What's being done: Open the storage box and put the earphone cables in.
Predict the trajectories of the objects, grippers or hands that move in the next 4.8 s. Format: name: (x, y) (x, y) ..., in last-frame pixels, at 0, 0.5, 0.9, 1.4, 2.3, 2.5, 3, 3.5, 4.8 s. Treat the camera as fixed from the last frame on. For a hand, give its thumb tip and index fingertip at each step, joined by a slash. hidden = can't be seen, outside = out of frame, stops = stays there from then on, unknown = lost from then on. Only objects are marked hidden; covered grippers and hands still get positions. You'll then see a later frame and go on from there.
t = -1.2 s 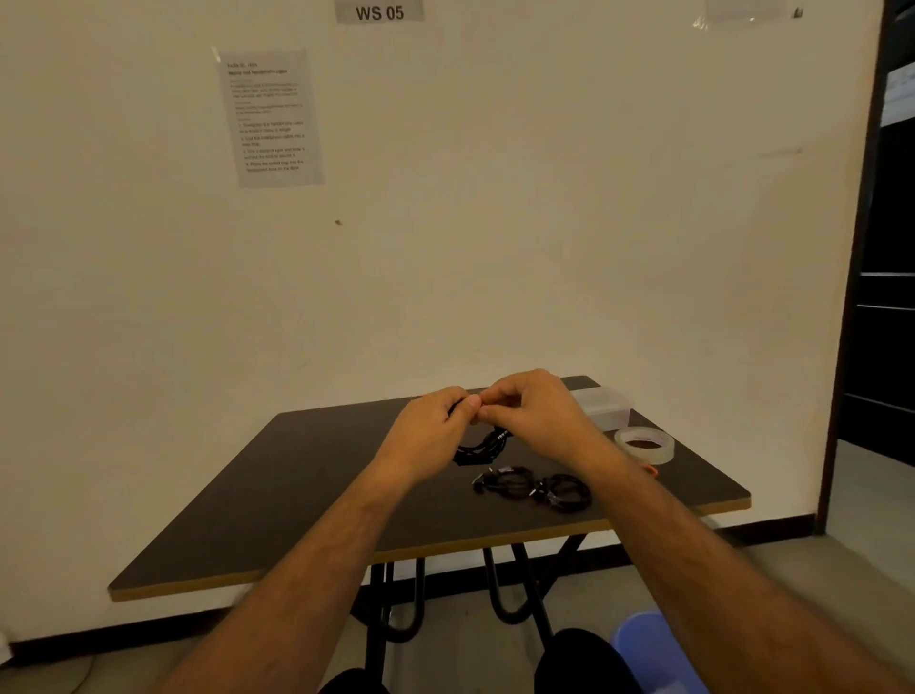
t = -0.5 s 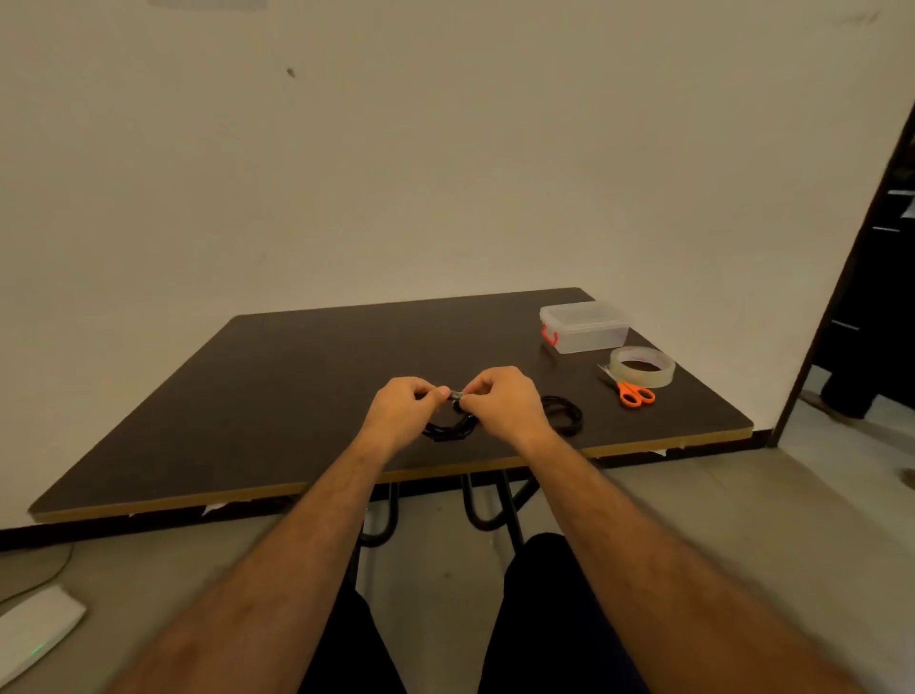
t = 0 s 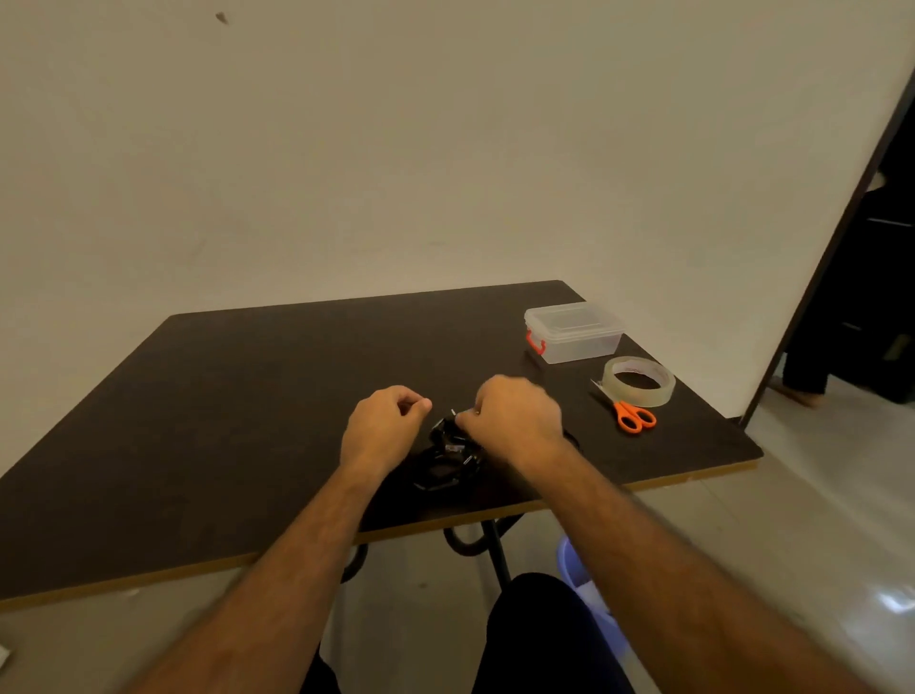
coiled black earphone cable: (543, 450) (543, 450) (543, 450) (543, 450) (543, 450) (543, 450) (543, 450) (543, 450) (406, 340)
clear plastic storage box: (575, 338) (575, 338) (573, 336) (455, 355) (352, 399) stops
clear plastic box lid: (573, 319) (573, 319) (570, 321) (454, 338) (349, 374) (366, 323) (503, 345) (507, 353) (507, 353)
left hand: (428, 400)/(426, 398) (528, 316)/(521, 320) (543, 319)/(530, 324) (415, 342)/(412, 342) (304, 376)/(297, 384) (315, 330)/(306, 323) (441, 355)/(443, 351) (504, 410)/(505, 402) (389, 314)/(388, 306)
right hand: (456, 414)/(478, 419) (605, 303)/(614, 297) (604, 313)/(610, 311) (487, 336)/(499, 334) (396, 367)/(410, 364) (423, 318)/(429, 309) (534, 351)/(529, 346) (548, 408)/(558, 411) (411, 323)/(410, 320)

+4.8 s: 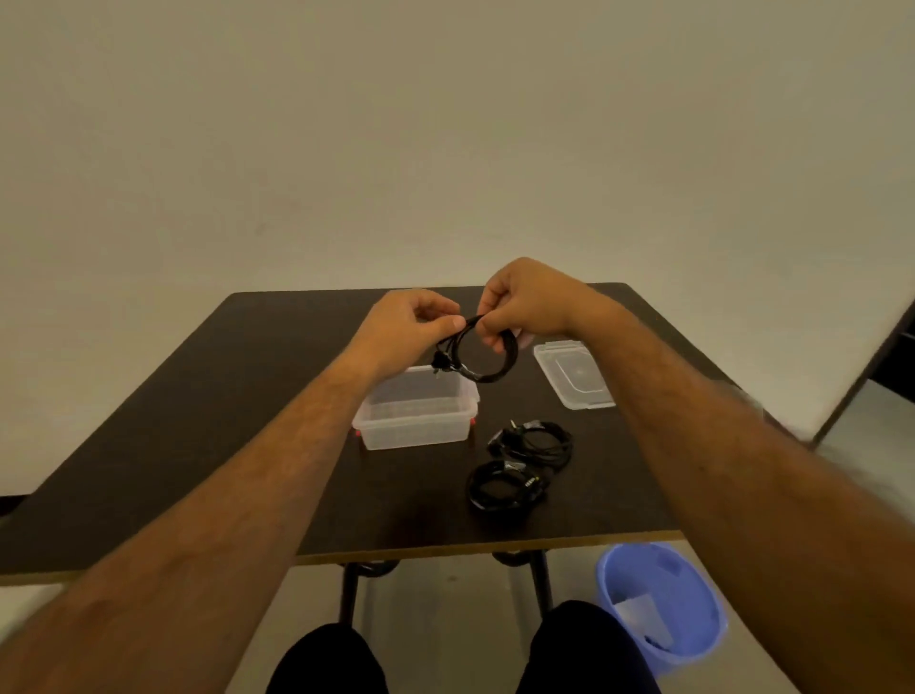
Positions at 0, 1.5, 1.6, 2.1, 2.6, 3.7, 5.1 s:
coiled black earphone cable: (505, 486) (505, 486) (505, 486) (505, 486) (505, 486) (505, 486) (416, 394)
coiled black earphone cable: (480, 349) (411, 403) (411, 403) (411, 403) (411, 403) hidden hidden
coiled black earphone cable: (535, 444) (535, 444) (535, 444) (549, 426) (479, 363) (452, 401) hidden
left hand: (464, 320)/(462, 310) (529, 395)/(527, 394) (539, 406)/(535, 403) (539, 413)/(531, 405) (464, 328)/(461, 316) (449, 384)/(446, 379) (400, 372)/(391, 369)
right hand: (486, 330)/(484, 327) (551, 402)/(566, 403) (554, 420)/(575, 420) (565, 407)/(571, 413) (499, 343)/(504, 350) (476, 364)/(484, 365) (423, 375)/(432, 375)

